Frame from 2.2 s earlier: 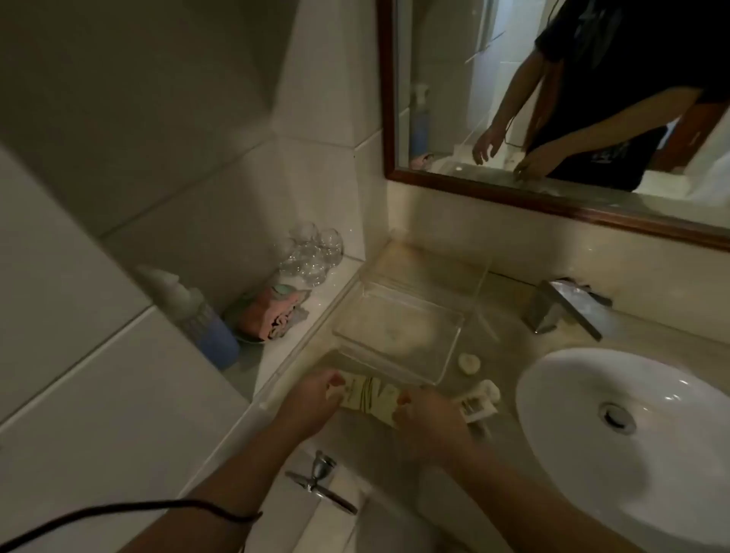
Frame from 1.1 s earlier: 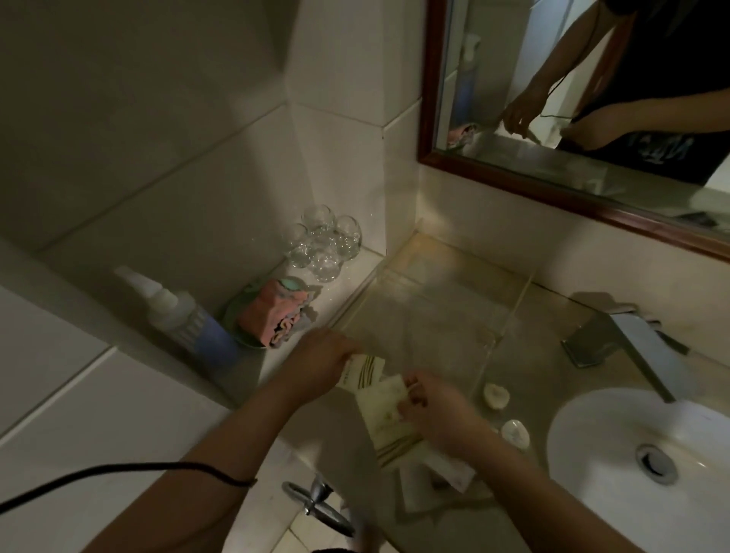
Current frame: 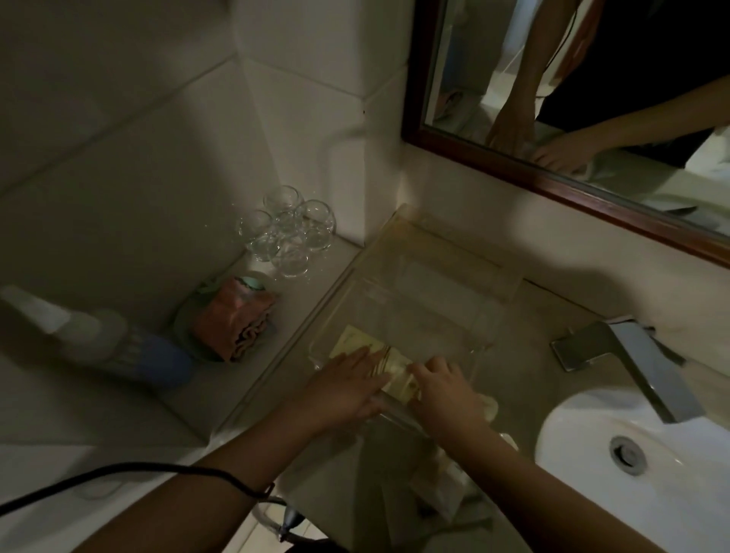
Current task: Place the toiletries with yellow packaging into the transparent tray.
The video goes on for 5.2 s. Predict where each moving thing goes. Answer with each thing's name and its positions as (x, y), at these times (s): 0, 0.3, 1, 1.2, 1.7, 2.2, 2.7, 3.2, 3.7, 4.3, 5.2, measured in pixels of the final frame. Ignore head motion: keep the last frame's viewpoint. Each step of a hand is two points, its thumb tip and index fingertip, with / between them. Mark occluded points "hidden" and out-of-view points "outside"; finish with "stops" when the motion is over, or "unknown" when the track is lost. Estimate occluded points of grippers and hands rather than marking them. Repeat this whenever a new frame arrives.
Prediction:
small yellow striped sachet: (399, 375) (395, 375) (408, 389) stops
clear packet of cotton swabs: (443, 479) (443, 479) (443, 479) (443, 479) (462, 470) (457, 492) (433, 439) (331, 351) (303, 338) (402, 364) (409, 376)
translucent packet with dark razor: (428, 514) (428, 514) (428, 514) (428, 514) (472, 505) (469, 525) (461, 453) (416, 373) (356, 349) (355, 355) (355, 355)
left hand: (380, 402)/(391, 367) (380, 402)/(383, 367) (394, 415)/(396, 406) (416, 440)/(411, 441) (455, 487)/(442, 447) (445, 512)/(435, 484) (435, 463)/(438, 442) (332, 360)/(341, 364) (310, 354)/(319, 355) (371, 376)/(374, 378) (411, 411)/(411, 382)
right hand: (408, 395)/(406, 360) (408, 394)/(404, 360) (457, 401)/(452, 387) (493, 431)/(491, 417) (489, 489)/(506, 499) (460, 530)/(484, 534) (458, 460)/(458, 437) (407, 354)/(405, 357) (354, 353)/(353, 351) (429, 353)/(427, 358) (423, 360)/(422, 361)

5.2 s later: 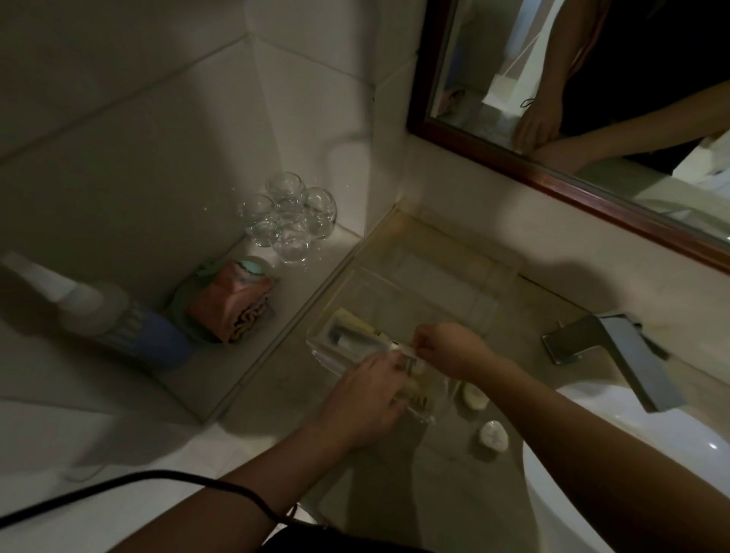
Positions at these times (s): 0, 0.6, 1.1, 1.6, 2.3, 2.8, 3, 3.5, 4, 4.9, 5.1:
clear packet of cotton swabs: (406, 361) (398, 338) (403, 363) (419, 380) (437, 382) stops
small cream-capped toiletry: (474, 397) (474, 397) (474, 397) (474, 397) (471, 388) (469, 380) (439, 365) (410, 333) (421, 330) (428, 340) (428, 341)
small white-capped toiletry: (493, 436) (493, 436) (493, 436) (493, 436) (492, 435) (505, 402) (478, 378) (444, 344) (451, 338) (449, 344) (448, 345)
left hand: (406, 396)/(407, 369) (403, 366)/(404, 366) (411, 405)/(409, 388) (416, 415)/(416, 393) (486, 399)/(486, 390) (475, 396)/(474, 363) (451, 384)/(446, 350) (414, 343)/(417, 318) (426, 339)/(426, 316) (432, 346)/(422, 328) (429, 350)/(429, 330)
right hand: (419, 348)/(418, 350) (415, 335)/(419, 331) (422, 368)/(428, 370) (437, 359)/(440, 352) (477, 447)/(496, 417) (495, 408)/(501, 388) (471, 390)/(474, 362) (437, 358)/(438, 328) (436, 348)/(444, 325) (442, 339)/(463, 349) (438, 342)/(464, 351)

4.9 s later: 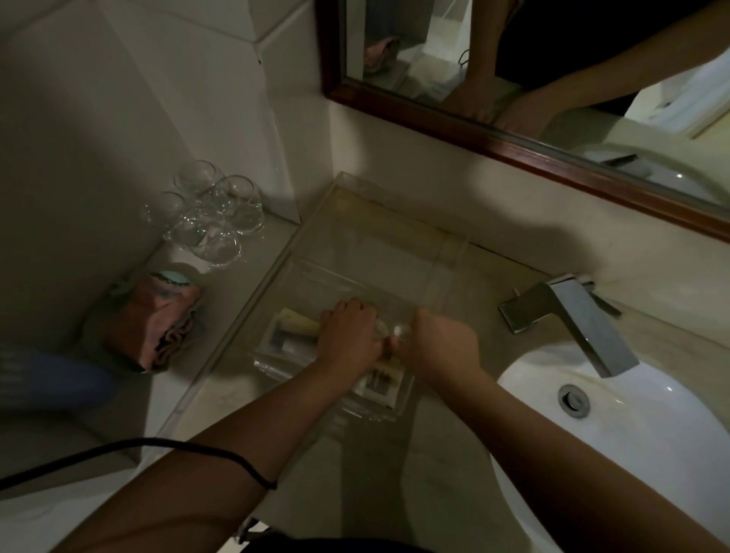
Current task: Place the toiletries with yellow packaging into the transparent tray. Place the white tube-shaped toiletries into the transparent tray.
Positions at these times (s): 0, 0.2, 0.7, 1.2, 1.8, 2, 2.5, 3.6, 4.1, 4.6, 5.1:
small cream-capped toiletry: (381, 330) (381, 330) (380, 329) (387, 340) (402, 343) (404, 343) (400, 350) stops
small white-capped toiletry: (399, 333) (399, 335) (399, 344) (400, 323) (406, 321) stops
left hand: (385, 336)/(373, 317) (382, 341)/(380, 318) (379, 337)/(377, 319) (379, 343)/(380, 330) (398, 351)/(398, 327) (401, 353)/(399, 327) (386, 360)/(384, 345) outside outside outside outside
right hand: (392, 329)/(415, 335) (389, 331)/(417, 338) (389, 349)/(406, 332) (399, 324)/(413, 319) (415, 324)/(417, 329) (415, 319)/(414, 321) (448, 407)/(451, 385) outside outside outside outside

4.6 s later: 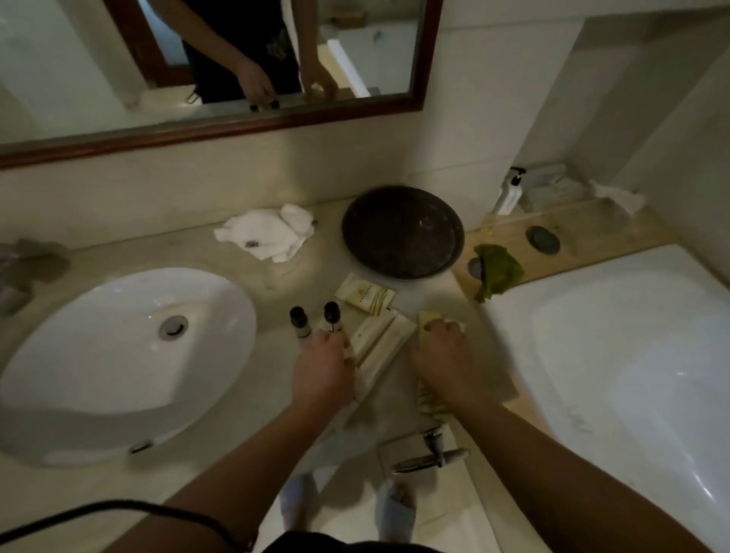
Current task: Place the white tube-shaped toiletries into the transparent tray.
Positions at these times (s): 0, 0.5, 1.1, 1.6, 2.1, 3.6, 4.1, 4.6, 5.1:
small yellow sachet with logo: (331, 364) (331, 359) (278, 364) (26, 428) outside outside outside outside outside
small yellow sachet with logo: (366, 294) (356, 291) (346, 277) (73, 324) outside outside outside stops
left hand: (350, 355)/(346, 339) (333, 372)/(304, 345) (262, 367)/(258, 374) (8, 435)/(15, 436) outside outside outside outside outside
right hand: (410, 340)/(428, 329) (366, 300)/(374, 289) (350, 285)/(361, 284) (67, 335)/(78, 334) outside outside outside outside outside

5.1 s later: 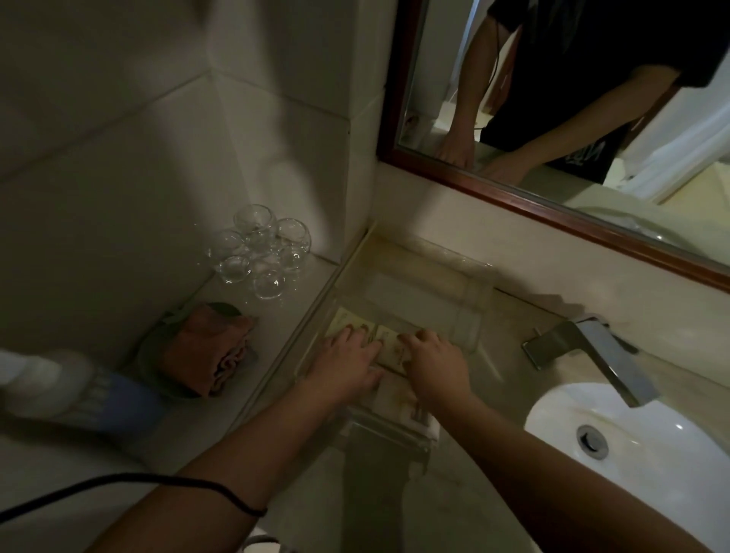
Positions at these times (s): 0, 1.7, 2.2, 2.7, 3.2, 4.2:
small yellow sachet with logo: (350, 324) hidden hidden hidden hidden (409, 393)
small yellow sachet with logo: (391, 348) hidden hidden hidden hidden (459, 406)
long yellow packet: outside outside outside outside outside (476, 465)
long yellow packet: outside outside outside outside outside (540, 451)
left hand: (381, 366)/(380, 334) outside outside outside outside (468, 471)/(464, 460)
right hand: (408, 355)/(399, 334) outside unknown

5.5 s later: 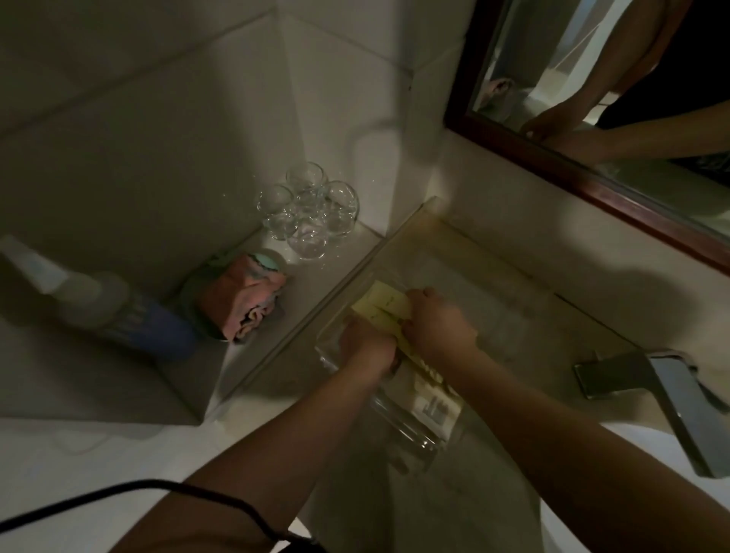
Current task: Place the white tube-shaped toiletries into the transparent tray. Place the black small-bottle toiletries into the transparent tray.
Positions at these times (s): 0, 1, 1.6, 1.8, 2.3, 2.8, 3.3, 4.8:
long yellow packet: (397, 304) (388, 305) (406, 315) (413, 321) (415, 322) (411, 317) (412, 325) hidden
left hand: (388, 342)/(382, 335) (412, 373)/(406, 343) (407, 368)/(402, 340) (410, 367)/(411, 336) (414, 376)/(423, 342) (413, 374)/(422, 339) (423, 381)/(425, 337) outside
right hand: (409, 318)/(411, 304) (409, 323)/(405, 309) (431, 322)/(429, 311) (467, 354)/(465, 346) (432, 384)/(440, 361) (431, 383)/(439, 339) (453, 380)/(469, 351) outside

